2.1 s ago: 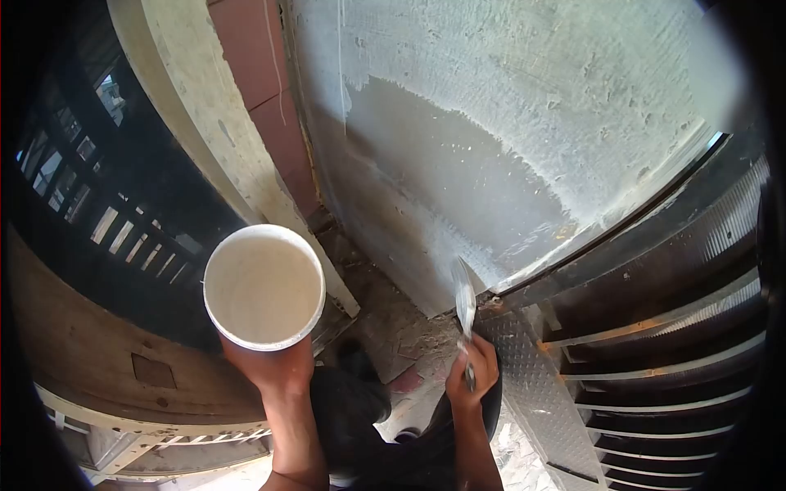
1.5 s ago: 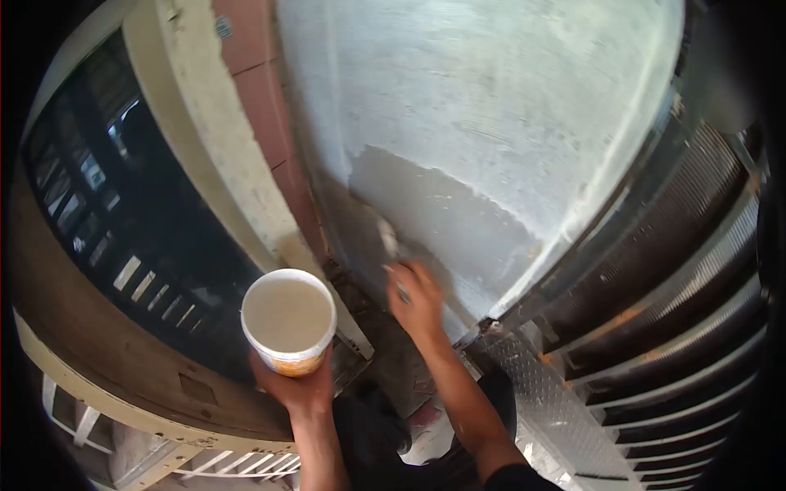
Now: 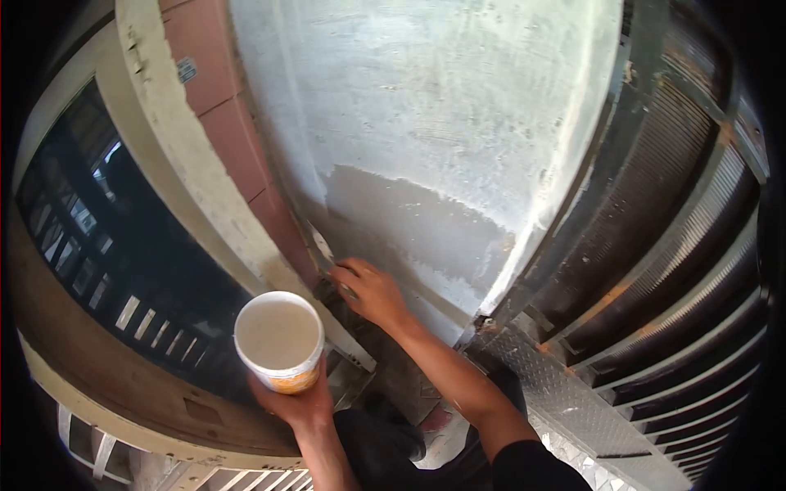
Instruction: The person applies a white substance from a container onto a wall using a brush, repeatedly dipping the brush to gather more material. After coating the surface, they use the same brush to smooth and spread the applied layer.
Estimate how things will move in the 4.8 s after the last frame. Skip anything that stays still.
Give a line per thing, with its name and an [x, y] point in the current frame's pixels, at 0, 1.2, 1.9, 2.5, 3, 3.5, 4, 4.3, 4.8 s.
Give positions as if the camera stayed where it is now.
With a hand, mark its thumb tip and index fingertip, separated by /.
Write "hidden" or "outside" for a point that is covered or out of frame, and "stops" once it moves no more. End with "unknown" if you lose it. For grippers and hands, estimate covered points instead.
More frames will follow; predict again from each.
paint brush: [327, 254] [484, 326] [490, 329] [370, 272] [434, 337] [469, 346] [443, 332] [403, 308] [473, 310]
right hand: [342, 283]/[332, 270] [484, 352]/[485, 338] [494, 356]/[492, 346] [379, 303]/[371, 291] [444, 371]/[440, 362] [469, 377]/[468, 370] [445, 354]/[445, 345] [409, 332]/[409, 323] [473, 335]/[476, 324]

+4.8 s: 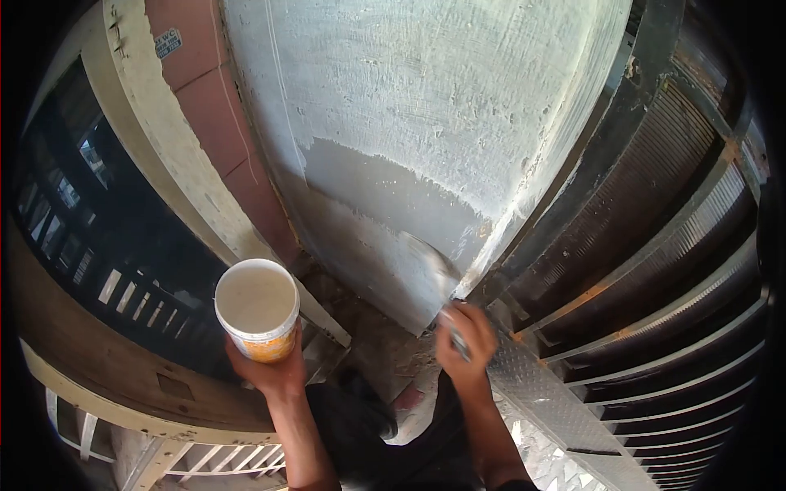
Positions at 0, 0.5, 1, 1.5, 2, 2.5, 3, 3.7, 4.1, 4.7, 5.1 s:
white paint tub with orange label: [258, 308] [287, 319] [294, 345] [304, 316] [306, 314] [294, 313] [271, 313] [269, 318] stops
paint brush: [446, 295] [475, 337] [302, 340] [331, 308] [336, 293] [372, 281] [320, 230] [383, 242] [298, 212] [301, 227] [346, 252]
left hand: [229, 332]/[240, 305] [245, 337]/[259, 304] [239, 346]/[264, 308] [254, 330]/[281, 301] [253, 332]/[276, 301] [244, 335]/[268, 306] [228, 340]/[248, 308] [226, 345]/[242, 314] [226, 342]/[241, 310] [222, 346]/[235, 311] [224, 344]/[235, 313]
right hand: [445, 320]/[447, 309] [527, 380]/[539, 353] [293, 363]/[299, 335] [317, 334]/[321, 297] [335, 305]/[335, 282] [403, 287]/[409, 263] [330, 250]/[333, 240] [383, 271]/[385, 265] [312, 235]/[302, 224] [310, 249]/[302, 239] [349, 269]/[340, 262]

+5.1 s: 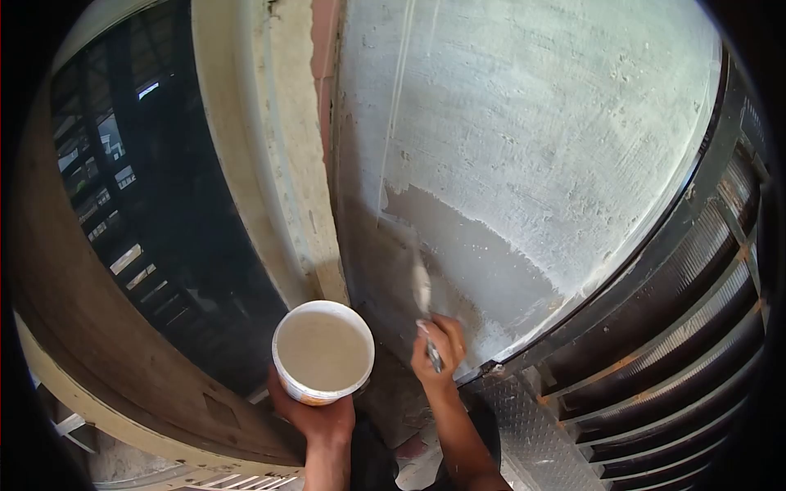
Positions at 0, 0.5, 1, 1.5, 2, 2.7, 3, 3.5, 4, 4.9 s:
white paint tub with orange label: [323, 352] [319, 353] [309, 352] [301, 348] stops
paint brush: [424, 303] [474, 330] [469, 333] [464, 322] [488, 337] [535, 393] [531, 371] [552, 380] [551, 393] [507, 358]
right hand: [421, 319]/[419, 312] [461, 356]/[462, 350] [462, 364]/[463, 355] [455, 350]/[459, 337] [480, 369]/[488, 356] [521, 427]/[531, 418] [525, 395]/[534, 386] [553, 402]/[557, 398] [540, 425]/[547, 416] [498, 387]/[504, 375]

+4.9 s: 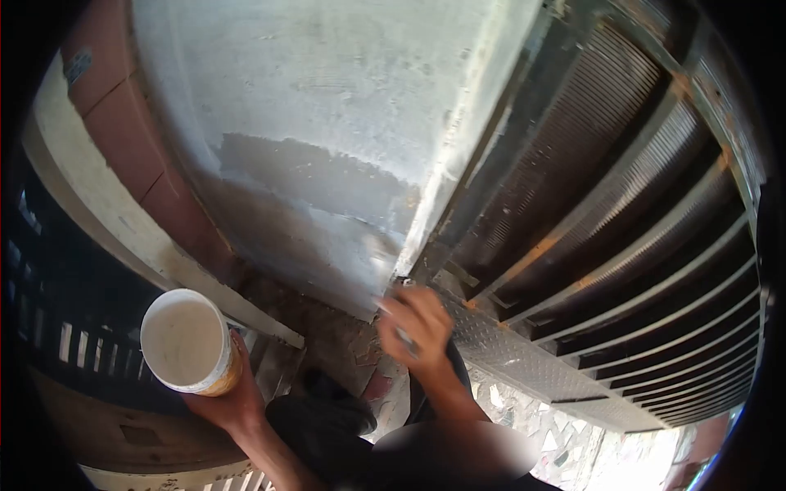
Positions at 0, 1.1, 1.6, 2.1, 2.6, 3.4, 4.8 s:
white paint tub with orange label: [189, 342] [188, 347] [185, 349] [186, 346] [188, 348] [195, 345] [282, 341]
paint brush: [384, 280] [433, 314] [434, 325] [423, 330] [401, 331] [295, 275] [303, 351]
left hand: [174, 370]/[179, 338] [171, 369]/[177, 337] [174, 366]/[185, 334] [174, 365]/[179, 334] [177, 369]/[188, 334] [172, 371]/[177, 339] [228, 358]/[256, 323]
right hand: [390, 314]/[384, 302] [437, 350]/[430, 345] [435, 353]/[430, 348] [424, 358]/[417, 350] [413, 359]/[406, 350] [305, 300]/[295, 291] [313, 370]/[300, 338]

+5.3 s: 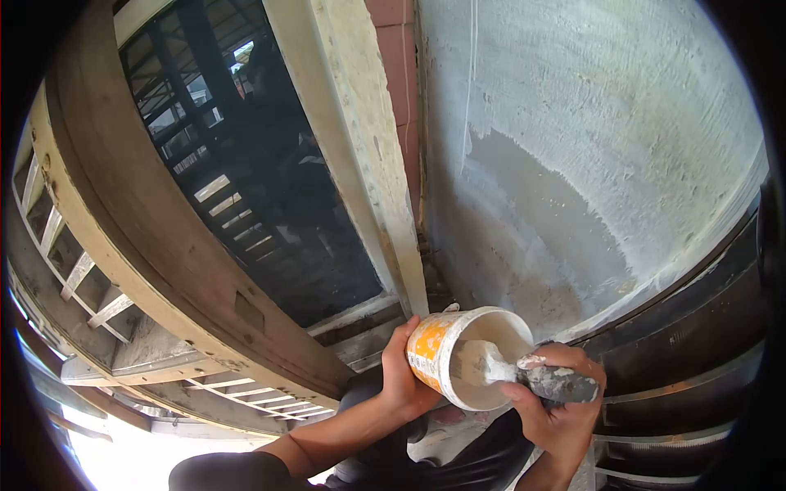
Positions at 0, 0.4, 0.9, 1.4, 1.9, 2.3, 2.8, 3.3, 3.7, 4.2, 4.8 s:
white paint tub with orange label: [467, 357] [469, 351] [455, 333] [447, 326] [444, 325] [423, 305] [400, 294] [396, 299] [391, 294] [389, 296] [384, 303]
paint brush: [518, 372] [513, 368] [547, 360] [549, 348] [551, 345] [570, 284] [473, 196] [529, 250] [451, 191] [443, 204] [514, 309]
left hand: [415, 318]/[456, 314] [414, 316]/[457, 316] [395, 310]/[436, 301] [386, 306]/[431, 297] [382, 306]/[425, 296] [358, 299]/[400, 284] [336, 293]/[376, 272] [332, 295]/[371, 273] [331, 294]/[369, 275] [330, 293]/[364, 272] [330, 299]/[359, 278]
right hand: [495, 389]/[536, 363] [489, 382]/[521, 354] [526, 377]/[566, 346] [518, 365]/[560, 330] [535, 358]/[563, 330] [628, 319]/[621, 314] [477, 219]/[478, 207] [517, 281]/[519, 272] [458, 217]/[454, 203] [444, 235]/[442, 222] [501, 332]/[507, 327]

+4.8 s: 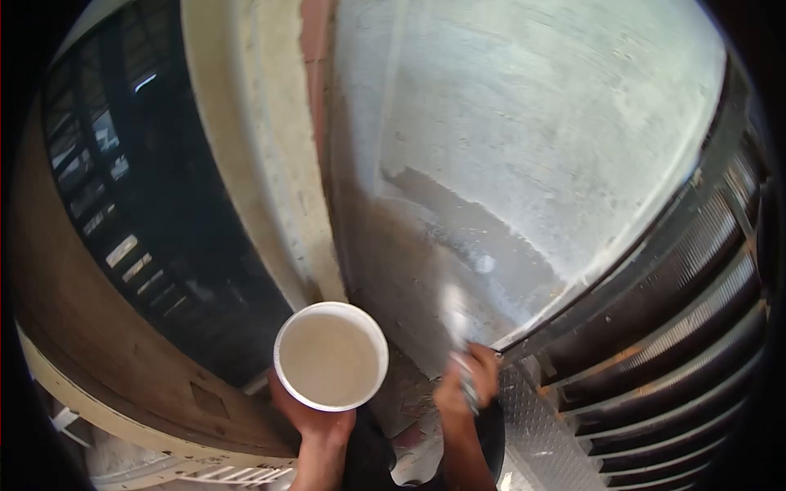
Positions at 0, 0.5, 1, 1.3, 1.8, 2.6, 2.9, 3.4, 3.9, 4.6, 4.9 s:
white paint tub with orange label: [330, 356] [312, 360] [304, 348] [301, 347] [298, 346] [297, 341] [296, 342] [301, 348] [306, 345] [317, 355] [319, 353]
paint brush: [458, 334] [523, 362] [488, 323] [482, 338] [544, 383] [537, 356] [524, 369] [522, 378] [504, 364] [407, 275] [409, 241]
left hand: [275, 363]/[300, 337] [264, 369]/[287, 340] [271, 359]/[289, 333] [273, 360]/[291, 333] [271, 358]/[285, 332] [268, 356]/[282, 331] [264, 357]/[279, 330] [297, 366]/[290, 338] [258, 367]/[273, 335] [257, 367]/[279, 342] [247, 372]/[271, 339]
right hand: [451, 357]/[456, 351] [514, 394]/[517, 387] [479, 345]/[487, 335] [478, 367]/[484, 360] [535, 424]/[539, 420] [529, 382]/[534, 377] [521, 405]/[525, 400] [520, 413]/[525, 410] [496, 397]/[506, 392] [412, 306]/[414, 292] [409, 271]/[407, 257]

